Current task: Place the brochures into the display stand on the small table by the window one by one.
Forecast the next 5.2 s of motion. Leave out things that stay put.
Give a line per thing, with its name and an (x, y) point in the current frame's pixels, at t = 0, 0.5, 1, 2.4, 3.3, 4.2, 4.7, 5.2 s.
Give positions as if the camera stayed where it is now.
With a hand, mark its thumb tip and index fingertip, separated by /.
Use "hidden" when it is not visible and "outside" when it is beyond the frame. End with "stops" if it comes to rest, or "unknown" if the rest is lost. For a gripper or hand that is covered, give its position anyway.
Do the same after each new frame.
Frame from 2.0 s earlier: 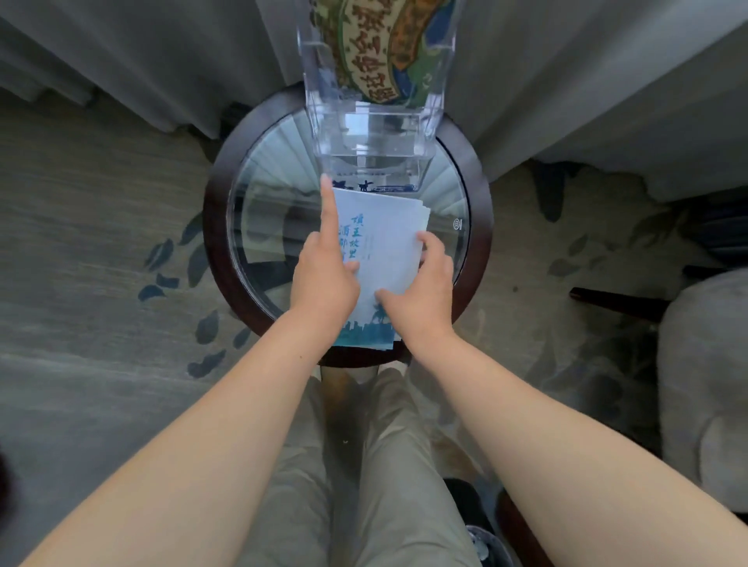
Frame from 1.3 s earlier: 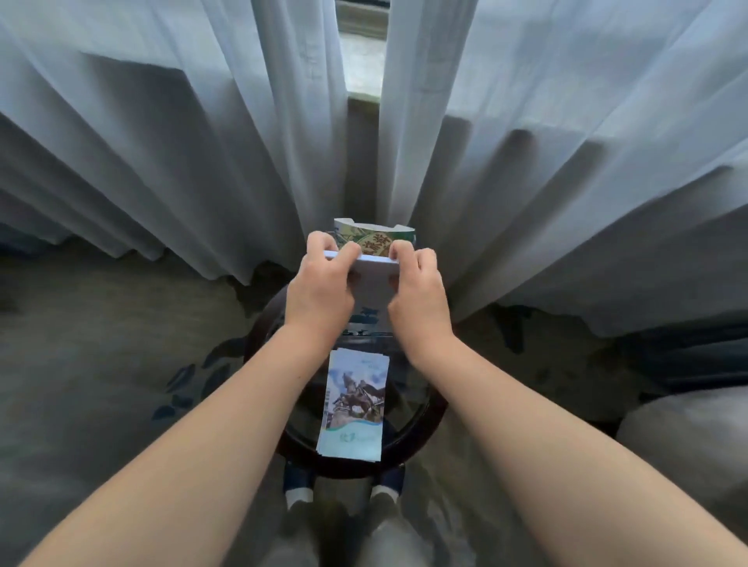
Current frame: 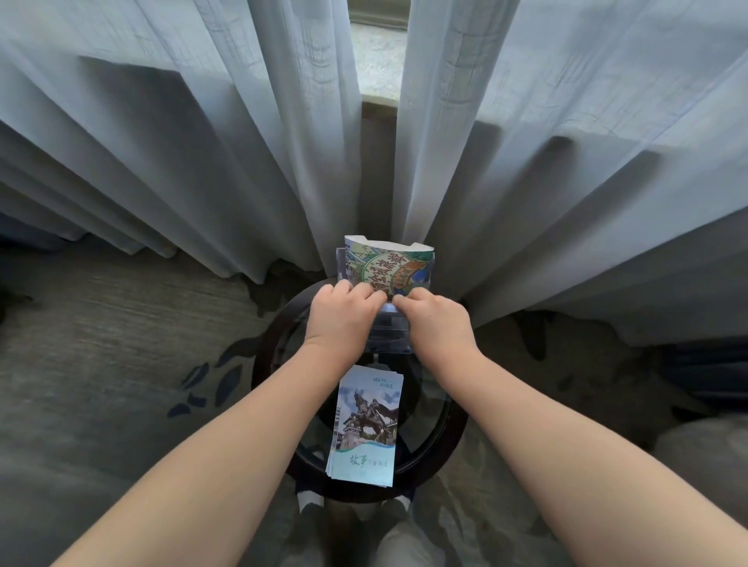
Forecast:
stack of white brochures with blue calligraphy: (387, 316) (397, 323) (378, 304) (393, 277) stops
stack of brochures with horse statue picture: (367, 424) (367, 424) (367, 424) (367, 424) (370, 427) (372, 417) (376, 403) (398, 327)
left hand: (348, 336)/(366, 317) (369, 344)/(384, 297) (379, 338)/(386, 280) (368, 443)/(354, 398) (366, 431)/(337, 403) (348, 417)/(358, 402) (348, 399)/(362, 383) (371, 309)/(389, 297)
right hand: (413, 319)/(400, 305) (425, 338)/(409, 311) (409, 318)/(406, 288) (391, 464)/(383, 421) (402, 459)/(384, 425) (398, 414)/(388, 394) (398, 398)/(382, 380) (434, 321)/(401, 305)

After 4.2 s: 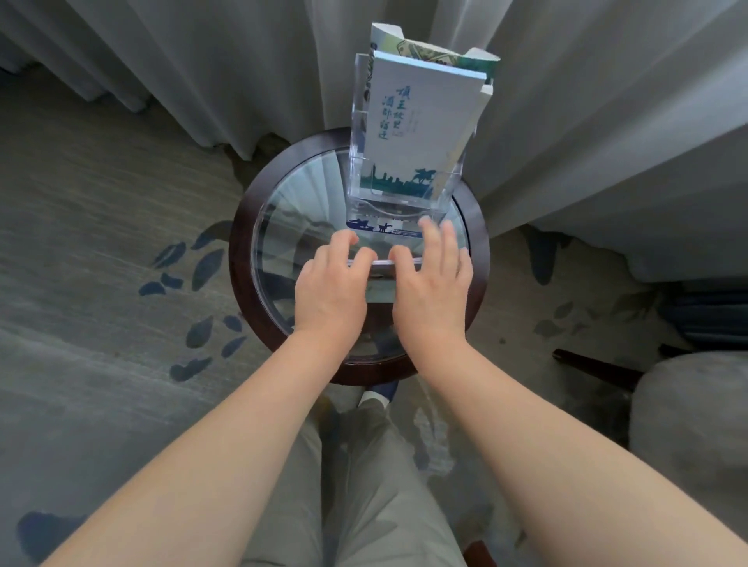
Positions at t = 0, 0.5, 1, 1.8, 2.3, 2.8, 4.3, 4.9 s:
stack of brochures with horse statue picture: (381, 275) (394, 246) (443, 133) (432, 131) (417, 146) (413, 163) (408, 129) (408, 129)
left hand: (348, 280)/(363, 263) (354, 247)/(373, 231) (403, 116)/(428, 108) (395, 128)/(418, 115) (384, 184)/(405, 113) (404, 182)/(410, 103) (342, 213)/(350, 148) (342, 224)/(348, 154)
right hand: (411, 281)/(401, 257) (419, 253)/(400, 229) (491, 143)/(445, 120) (457, 145)/(431, 134) (436, 179)/(433, 131) (418, 184)/(434, 122) (407, 226)/(450, 170) (414, 206)/(450, 165)

